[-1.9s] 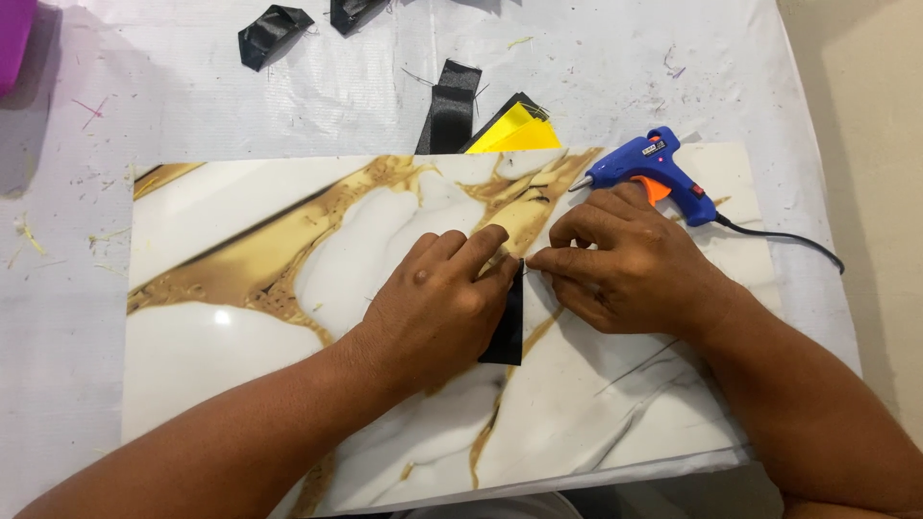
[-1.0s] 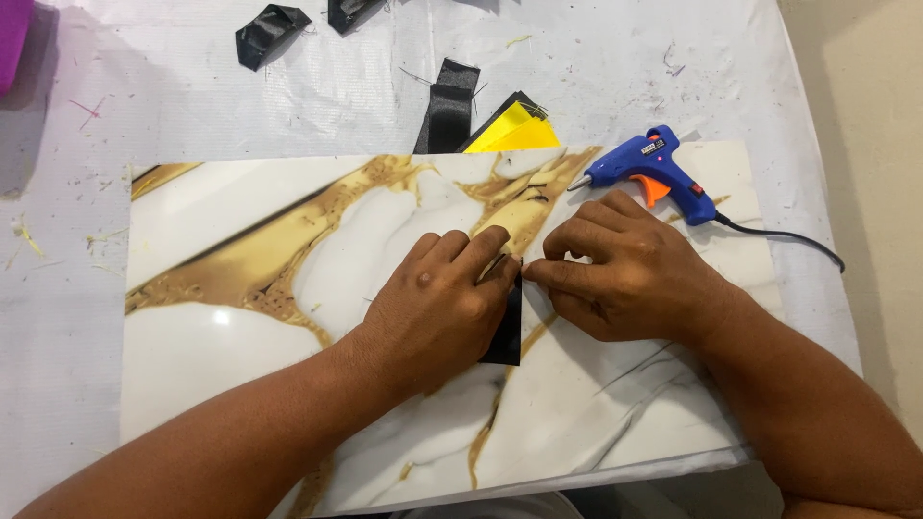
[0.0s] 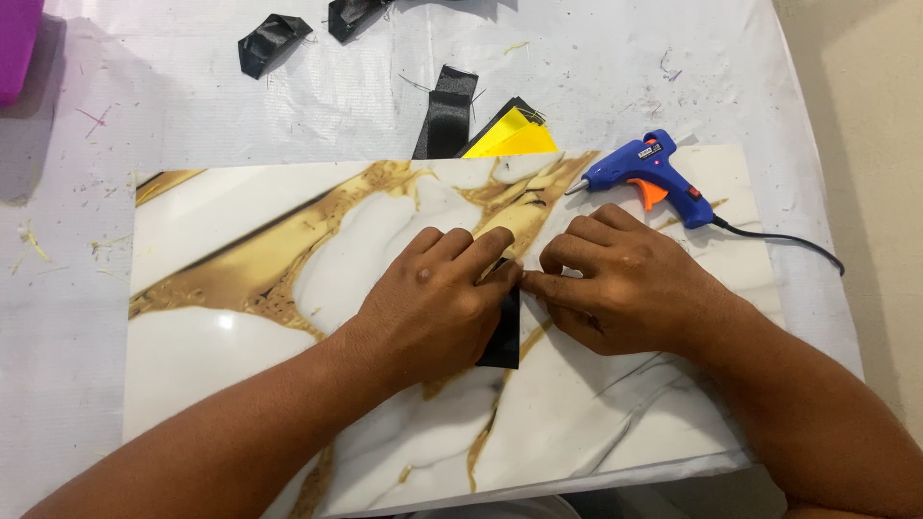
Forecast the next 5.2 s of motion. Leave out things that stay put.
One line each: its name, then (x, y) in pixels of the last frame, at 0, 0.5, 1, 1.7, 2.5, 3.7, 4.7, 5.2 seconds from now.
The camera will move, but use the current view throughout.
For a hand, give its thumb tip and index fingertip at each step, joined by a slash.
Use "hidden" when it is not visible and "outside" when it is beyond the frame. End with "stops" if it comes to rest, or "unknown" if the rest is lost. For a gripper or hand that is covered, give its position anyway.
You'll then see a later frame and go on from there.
left hand: (491, 287)/(502, 277) (489, 287)/(502, 272) (489, 285)/(494, 284) (506, 281)/(504, 274) (490, 291)/(503, 279) (489, 290)/(505, 276) (484, 294)/(513, 266) (491, 278)/(482, 264)
right hand: (542, 284)/(526, 281) (548, 283)/(527, 278) (550, 281)/(528, 277) (548, 282)/(527, 280) (562, 250)/(549, 244) (557, 254)/(548, 249) stops

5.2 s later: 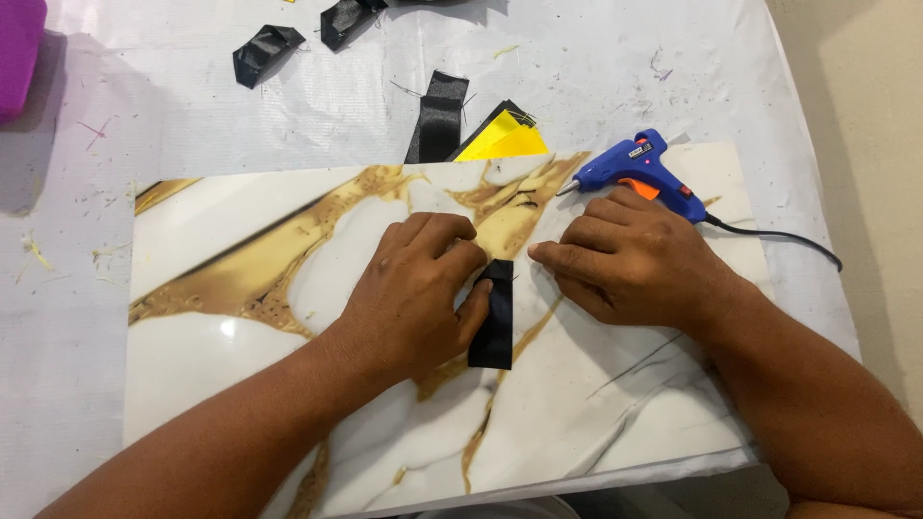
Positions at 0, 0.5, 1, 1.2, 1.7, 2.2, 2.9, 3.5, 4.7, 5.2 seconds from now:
black satin ribbon strip: (495, 314) (499, 319) (498, 323) (501, 327) (504, 315) (510, 317) (504, 300) (511, 306) stops
left hand: (483, 281)/(474, 267) (494, 274)/(493, 282) (503, 276)/(517, 226) (508, 275)/(531, 238) (512, 269)/(527, 229) (514, 285)/(532, 243) (508, 261)/(516, 222) stops
right hand: (545, 257)/(538, 252) (544, 266)/(532, 260) (546, 262)/(536, 258) (545, 265)/(530, 242) (533, 274)/(536, 275) (540, 285)/(543, 284) (535, 269)/(537, 267) (536, 264)/(534, 276) (529, 254)/(534, 264) (543, 240)/(543, 264)

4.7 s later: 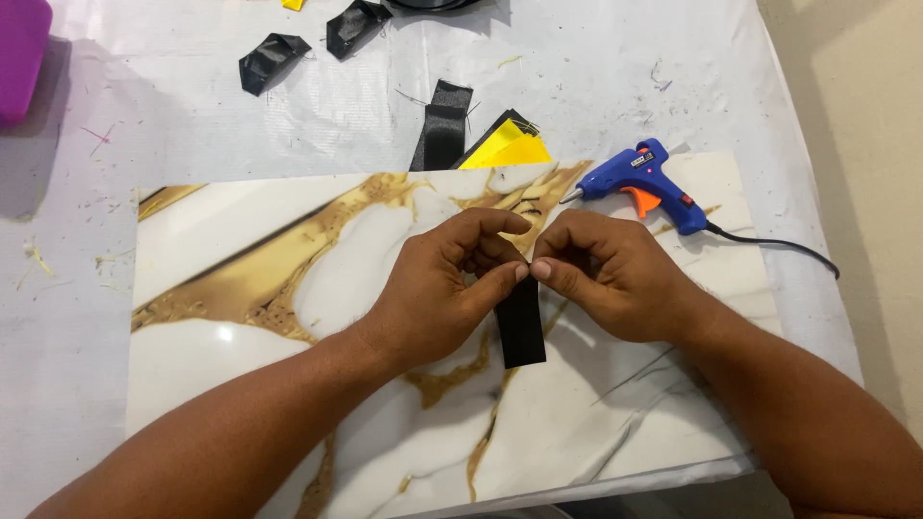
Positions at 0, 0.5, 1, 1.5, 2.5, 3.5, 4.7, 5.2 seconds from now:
black satin ribbon strip: (519, 314) (521, 308) (520, 312) (517, 313) (515, 294) (497, 256) stops
blue hot glue gun: (636, 174) (636, 174) (636, 174) (636, 174) (636, 174) (638, 174) (605, 243) (600, 250)
left hand: (520, 267)/(525, 227) (519, 260)/(522, 221) (517, 264)/(523, 224) (516, 267)/(522, 220) (507, 249)/(509, 206) (499, 307)/(498, 277) (495, 310)/(502, 281) (492, 308)/(503, 279)
right hand: (536, 257)/(541, 267) (550, 244)/(549, 267) (536, 265)/(542, 276) (551, 249)/(548, 262) (533, 284)/(545, 258) (615, 205)/(668, 181) (600, 272)/(609, 266) (598, 278)/(609, 272)

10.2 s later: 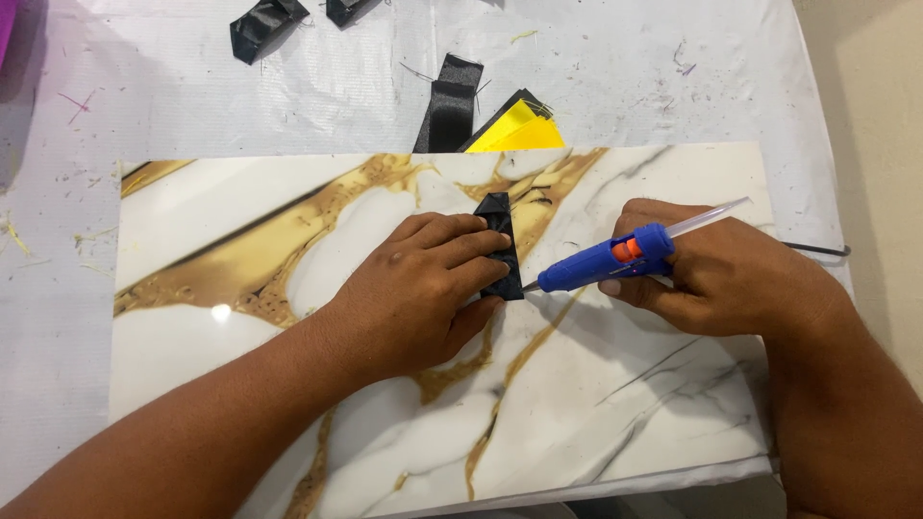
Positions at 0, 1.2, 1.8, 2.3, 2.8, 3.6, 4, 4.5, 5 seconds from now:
blue hot glue gun: (611, 258) (624, 251) (656, 157) (658, 142) (676, 156) (642, 245) (618, 262) stops
left hand: (494, 302)/(502, 273) (481, 308)/(501, 289) (482, 286)/(498, 289) (487, 284)/(497, 282) (482, 290)/(502, 286) (497, 286)/(500, 289) (494, 288)/(502, 294) (499, 285)/(503, 288) (478, 276)/(506, 291)
right hand: (614, 289)/(621, 267) (620, 289)/(616, 271) (665, 147)/(674, 177) (674, 102)/(705, 175) (675, 156)/(695, 203) (628, 284)/(656, 268) (606, 306)/(624, 283) (601, 307)/(600, 281) (601, 310)/(610, 288)

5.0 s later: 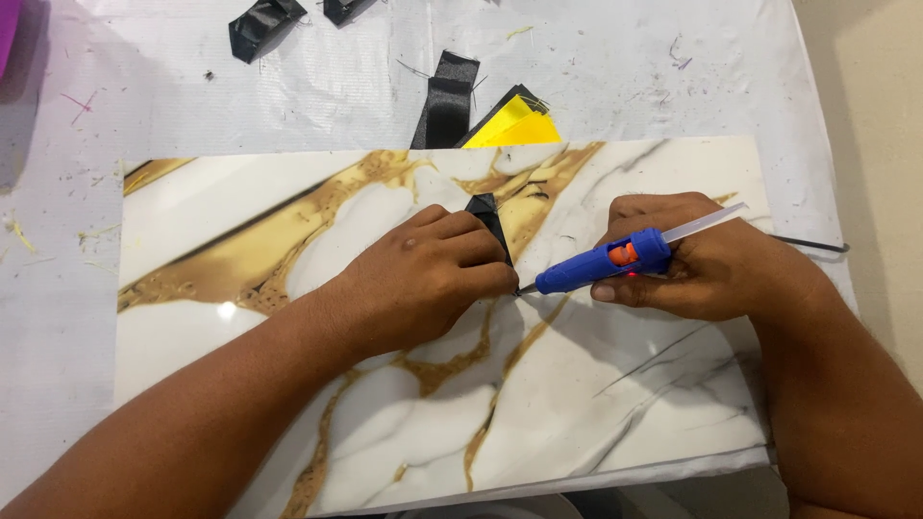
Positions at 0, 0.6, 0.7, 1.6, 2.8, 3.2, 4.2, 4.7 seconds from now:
left hand: (476, 269)/(504, 284) (493, 283)/(506, 282) (494, 282)/(507, 277) (486, 277)/(498, 276) (499, 272)/(497, 281) (494, 271)/(490, 283) (510, 278)/(506, 277) (513, 277)/(500, 281)
right hand: (599, 302)/(608, 280) (599, 301)/(608, 279) (597, 300)/(609, 280) (600, 293)/(625, 278) (598, 297)/(616, 285) (597, 298)/(613, 285) (597, 299)/(610, 286) (610, 288)/(635, 274)

